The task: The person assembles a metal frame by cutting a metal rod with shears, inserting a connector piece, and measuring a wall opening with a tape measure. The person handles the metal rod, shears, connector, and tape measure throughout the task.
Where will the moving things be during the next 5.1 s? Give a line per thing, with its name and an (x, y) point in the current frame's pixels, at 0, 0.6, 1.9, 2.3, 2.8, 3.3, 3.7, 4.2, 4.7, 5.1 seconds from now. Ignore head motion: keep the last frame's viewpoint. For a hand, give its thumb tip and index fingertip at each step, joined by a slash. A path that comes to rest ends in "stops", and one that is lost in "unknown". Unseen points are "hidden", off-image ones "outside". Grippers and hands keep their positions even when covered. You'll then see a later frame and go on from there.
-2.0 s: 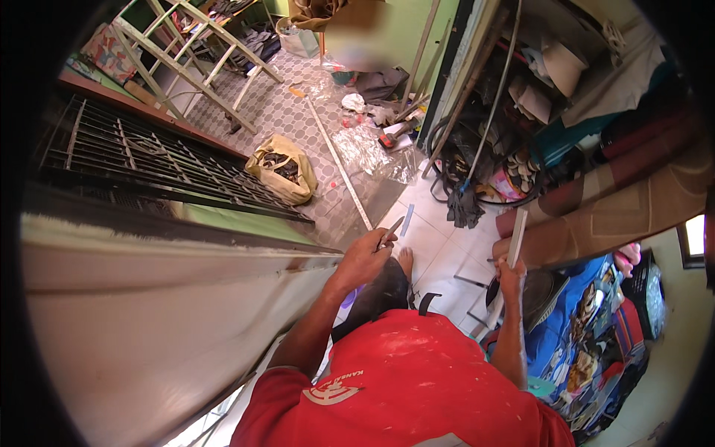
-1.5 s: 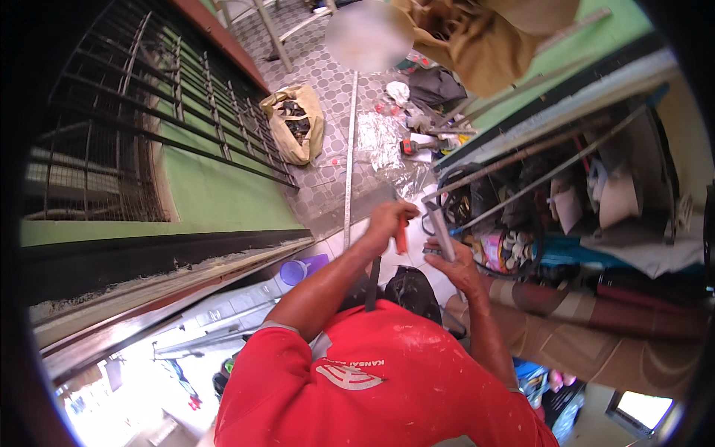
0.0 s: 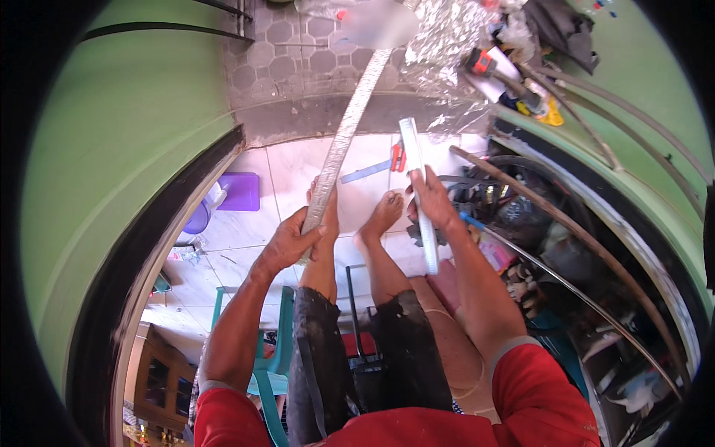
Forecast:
long hollow metal rod: (363, 92) (584, 120) (532, 176) (530, 179) (617, 203) (686, 165) (663, 146) (632, 182) (531, 103) (464, 72)
short silver metal connector piece: (421, 196) outside outside outside outside outside outside outside (464, 369) (446, 263)
left hand: (324, 225)/(323, 224) (540, 242)/(555, 284) (497, 300)/(505, 341) (494, 305)/(492, 351) (613, 359)/(589, 384) unknown
right hand: (412, 172)/(412, 178) (516, 433)/(503, 418) outside/(424, 437) outside/(420, 439) outside outside outside outside (461, 325)/(463, 311) (417, 242)/(431, 236)

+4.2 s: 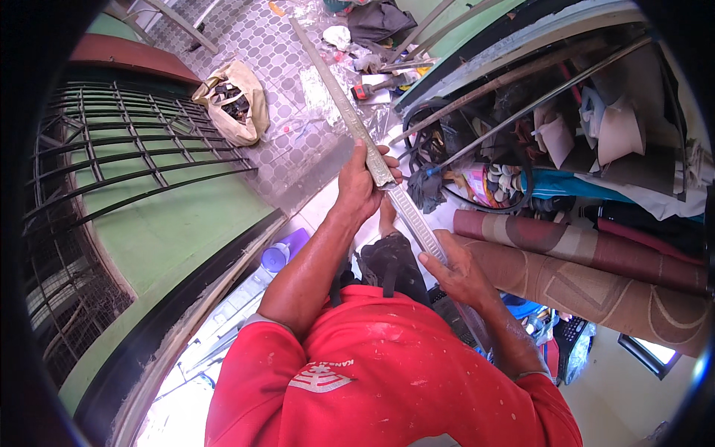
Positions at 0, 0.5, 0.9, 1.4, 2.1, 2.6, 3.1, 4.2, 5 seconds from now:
long hollow metal rod: (341, 101) (336, 114) (337, 123) (337, 122) (322, 128) (345, 112) (347, 65) (340, 90) (354, 75)
short silver metal connector piece: (439, 259) (420, 221) (404, 193) (386, 197) (391, 182) (396, 189) (396, 189) hidden hidden
red-handled metal shears: (365, 167) (365, 167) (365, 167) (365, 167) (365, 167) (366, 172) (401, 193) (420, 113) (465, 188)
left hand: (355, 137)/(384, 149) (344, 163)/(355, 180) (321, 160)/(343, 177) (348, 182)/(346, 191) (347, 191)/(349, 195) (351, 145)/(356, 151) (357, 81)/(358, 93) (376, 131)/(385, 137) (382, 99)/(389, 114)
right hand: (423, 255)/(430, 243) (403, 203)/(413, 201) (388, 198)/(397, 191) (376, 195)/(378, 187) (381, 185)/(390, 179) (362, 172)/(365, 178) (391, 203)/(390, 209) (423, 94)/(399, 107) (466, 180)/(452, 210)

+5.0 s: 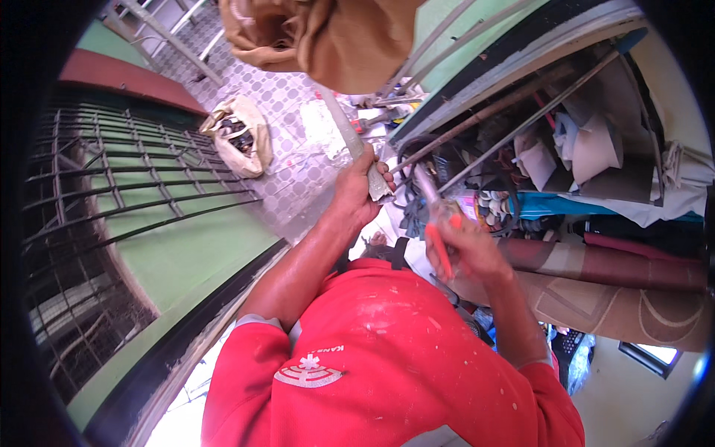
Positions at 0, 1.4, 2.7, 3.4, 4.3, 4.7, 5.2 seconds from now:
long hollow metal rod: (344, 125) (357, 135) (349, 139) (347, 141) (339, 139) (340, 130) (351, 118)
red-handled metal shears: (438, 220) (442, 244) (427, 240) (423, 242) (420, 236) (430, 215) (447, 207)
left hand: (368, 145)/(375, 158) (375, 158)/(394, 167) (376, 169)/(388, 182) (367, 169)/(383, 180) (343, 162)/(372, 164) (347, 150)/(376, 155) (360, 135)/(388, 142)
right hand: (437, 214)/(428, 239) (437, 260)/(444, 259) (425, 253)/(439, 256) (426, 235)/(428, 255) (422, 245)/(424, 248) (448, 236)/(446, 194) (459, 228)/(466, 191)

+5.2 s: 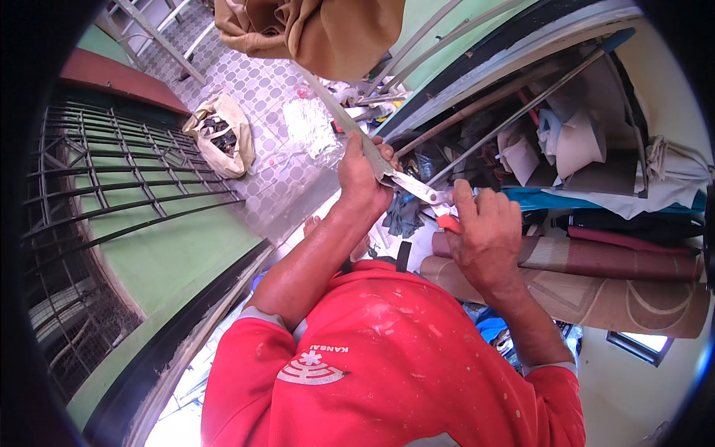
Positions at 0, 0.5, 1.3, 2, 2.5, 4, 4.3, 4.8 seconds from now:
long hollow metal rod: (341, 114) (353, 120) (358, 127) (377, 95) (392, 92) (365, 108) (360, 109) (347, 108)
red-handled metal shears: (437, 202) (444, 219) (423, 242) (452, 190) (467, 184) (505, 180) (501, 183) (481, 181)
left hand: (349, 130)/(377, 138) (366, 131)/(389, 141) (369, 144)/(391, 147) (438, 153)/(439, 135) (450, 153)/(456, 134) (473, 163)/(477, 153) (463, 169)/(470, 159) (436, 174)/(445, 160)
right hand: (449, 223)/(456, 187) (443, 236)/(456, 213) (413, 251)/(404, 269) (437, 205)/(466, 197) (458, 198)/(478, 195) (498, 204)/(523, 190) (496, 202)/(518, 193) (479, 203)/(499, 190)

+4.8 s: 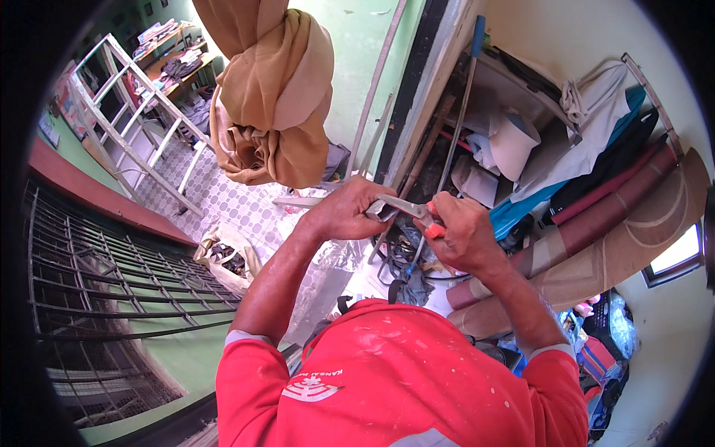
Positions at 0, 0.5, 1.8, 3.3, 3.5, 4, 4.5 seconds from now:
long hollow metal rod: (312, 202) (298, 204) (306, 202) (279, 215) (277, 213) (278, 206) (279, 202)
red-handled metal shears: (421, 213) (418, 208) (428, 214) (396, 216) (393, 215) (391, 202) (374, 206)
left hand: (386, 223)/(389, 211) (381, 229)/(379, 214) (386, 198)/(379, 190) (367, 228)/(360, 221) (363, 225)/(355, 223) (357, 205)/(349, 195) (356, 188)/(342, 193)
right hand: (429, 230)/(437, 212) (442, 217)/(441, 198) (443, 234)/(453, 220) (410, 227)/(417, 210) (410, 227)/(416, 209) (399, 222)/(407, 206) (377, 226)/(393, 203)

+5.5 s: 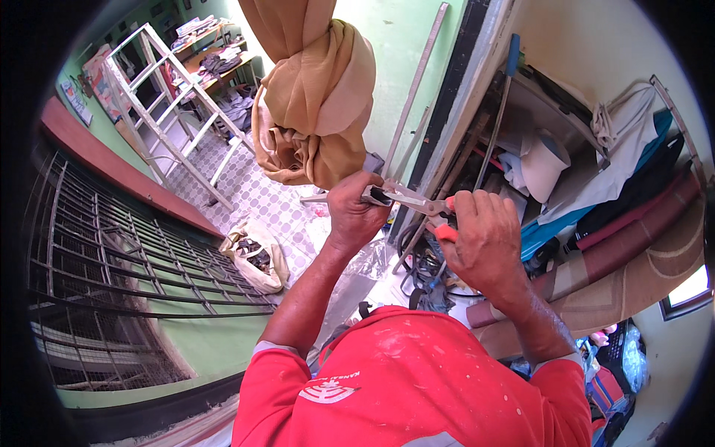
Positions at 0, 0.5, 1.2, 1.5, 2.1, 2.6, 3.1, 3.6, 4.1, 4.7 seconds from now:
long hollow metal rod: (321, 198) (325, 201) (311, 205) (305, 205) (301, 209) (342, 216) (342, 189) (341, 183) (343, 184) (352, 176)
red-handled metal shears: (431, 208) (430, 227) (404, 217) (396, 214) (384, 210) (383, 204) (393, 186) (397, 182) (398, 181) (406, 173)
left hand: (393, 186)/(380, 187) (396, 187)/(384, 193) (384, 194)/(369, 199) (376, 194)/(362, 201) (375, 205)/(365, 210) (364, 218)/(362, 213) (362, 186)/(355, 178) (370, 177)/(352, 186) (369, 192)/(359, 191) (371, 189)/(359, 183)
right hand: (442, 232)/(457, 208) (428, 248)/(441, 244) (398, 235)/(418, 216) (392, 231)/(412, 214) (386, 226)/(401, 205) (393, 214)/(402, 193) (392, 200)/(414, 186) (408, 199)/(416, 176) (404, 195)/(417, 180) (412, 189)/(423, 173)

